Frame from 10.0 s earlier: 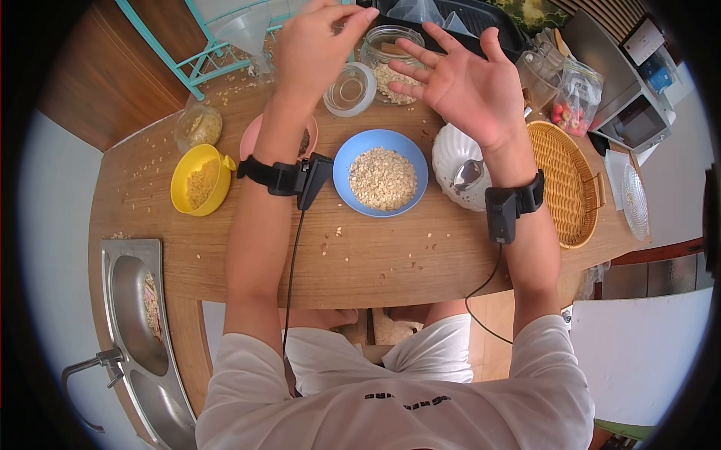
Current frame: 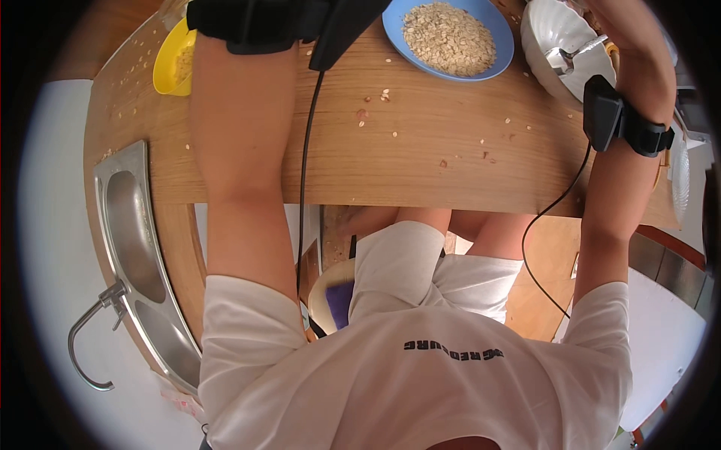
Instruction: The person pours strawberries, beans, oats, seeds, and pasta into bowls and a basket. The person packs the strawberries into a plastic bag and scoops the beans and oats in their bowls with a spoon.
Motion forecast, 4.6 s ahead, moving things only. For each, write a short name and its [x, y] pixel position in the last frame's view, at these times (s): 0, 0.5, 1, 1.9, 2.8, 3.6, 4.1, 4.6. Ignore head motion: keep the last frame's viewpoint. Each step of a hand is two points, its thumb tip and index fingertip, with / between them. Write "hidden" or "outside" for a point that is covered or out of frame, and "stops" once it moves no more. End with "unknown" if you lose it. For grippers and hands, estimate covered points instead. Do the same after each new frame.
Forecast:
blue bowl of oats: [448, 34] [448, 34] [448, 34] [448, 34] outside outside outside hidden
metal spoon: [577, 52] [577, 52] [577, 52] [577, 52] [574, 43] [584, 36] [569, 17] [569, 20]

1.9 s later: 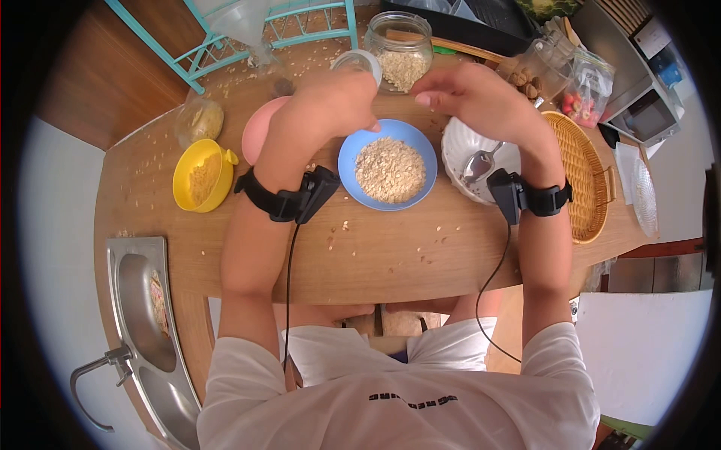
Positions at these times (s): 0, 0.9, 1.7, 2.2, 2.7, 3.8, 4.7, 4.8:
blue bowl of oats: [388, 165] [378, 138] [384, 137] [390, 137] hidden [389, 136] [383, 103] [386, 97]
metal spoon: [492, 153] [496, 138] [487, 145] [472, 136] [472, 138] [467, 136] [456, 57] [465, 56]
left hand: [374, 119]/[359, 105] [347, 106]/[351, 110] [352, 84]/[350, 99] [352, 76]/[350, 93] unknown
right hand: [426, 97]/[423, 94] [526, 94]/[518, 82] [490, 127]/[476, 109] [491, 110]/[480, 99] [490, 110]/[477, 100] [493, 91]/[482, 90] [542, 6]/[525, 9] [532, 6]/[517, 10]

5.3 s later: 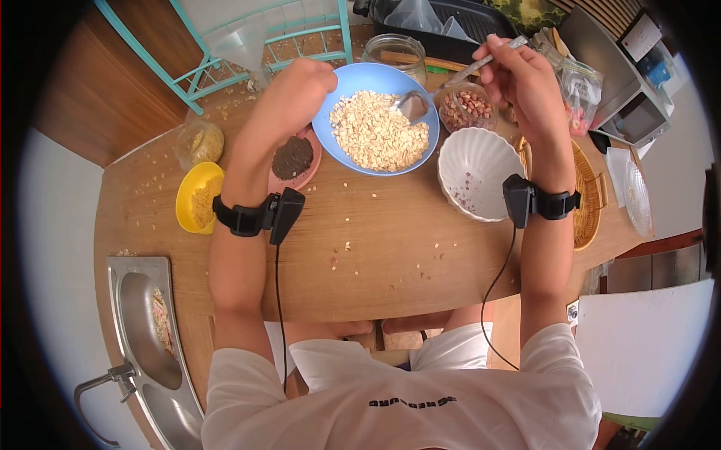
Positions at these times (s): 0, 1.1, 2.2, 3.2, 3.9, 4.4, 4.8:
blue bowl of oats: [375, 119] [373, 125] [379, 71] [354, 72] [362, 71] [349, 61] [343, 63]
metal spoon: [455, 79] [472, 66] [479, 31] [446, 5] [437, 43] [437, 7] [421, 36]
left hand: [331, 82]/[332, 99] [334, 90]/[330, 109] [319, 66]/[338, 69] [301, 73]/[316, 72] [307, 75]/[323, 74] [296, 66]/[313, 67] [287, 60]/[304, 64]
right hand: [495, 40]/[479, 57] [540, 30]/[510, 38] [502, 16]/[481, 30] outside/[457, 11] [458, 28]/[435, 44] [459, 7]/[445, 13] [422, 24]/[417, 41]

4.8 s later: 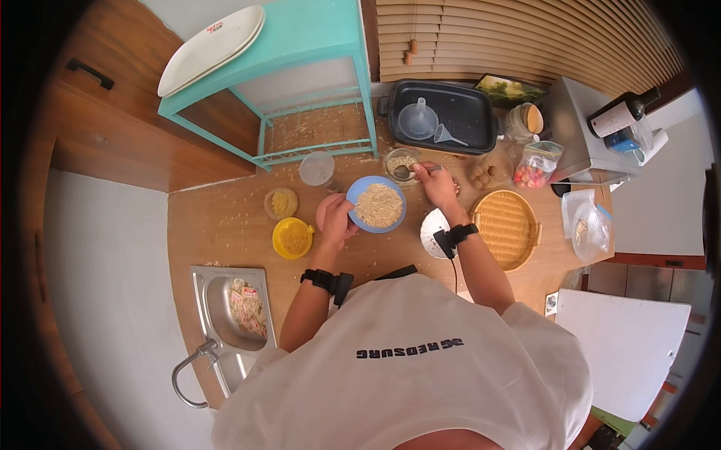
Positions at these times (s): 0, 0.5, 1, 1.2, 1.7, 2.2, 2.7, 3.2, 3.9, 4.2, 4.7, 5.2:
metal spoon: [416, 170] [413, 178] [427, 187] [427, 189] [427, 175] [426, 191] [433, 185] [423, 183] [419, 192] [428, 188] [422, 191] [429, 193]
left hand: [351, 203]/[358, 200] [349, 201]/[356, 201] [353, 192]/[359, 197] [351, 194]/[357, 198] [353, 196]/[359, 201] [354, 189]/[360, 190] [349, 192]/[357, 194] [345, 193]/[353, 195] [358, 191]/[365, 193] [353, 192]/[360, 195] [349, 190]/[356, 190] [348, 192]/[352, 185]
right hand: [417, 165]/[414, 168] [415, 167]/[412, 176] [430, 179]/[423, 188] [439, 177]/[429, 187] [433, 176]/[429, 179] [432, 182]/[422, 193] [451, 178]/[437, 185] [430, 181]/[420, 184] [426, 186]/[415, 190] [438, 182]/[426, 183] [427, 188]/[419, 188] [440, 185]/[428, 189]

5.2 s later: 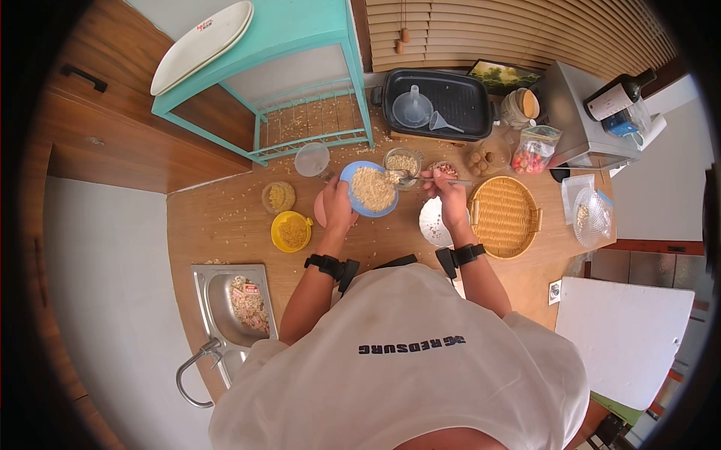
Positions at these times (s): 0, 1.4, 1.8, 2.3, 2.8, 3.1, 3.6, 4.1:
blue bowl of oats: [370, 189] [368, 190] [371, 187] [368, 192] [370, 190] [368, 189] [370, 180] [376, 174]
left hand: [344, 181]/[348, 175] [344, 182]/[343, 176] [347, 179]/[349, 172] [345, 182]/[345, 178] [346, 181]/[347, 176] [345, 180]/[344, 175] [348, 171]/[352, 170] [355, 162]/[358, 163]
right hand: [437, 171]/[424, 175] [433, 167]/[425, 165] [418, 177]/[409, 178] [442, 166]/[430, 166] [417, 180]/[409, 181] [425, 177]/[414, 180] [430, 172]/[423, 169] [425, 183]/[418, 177]

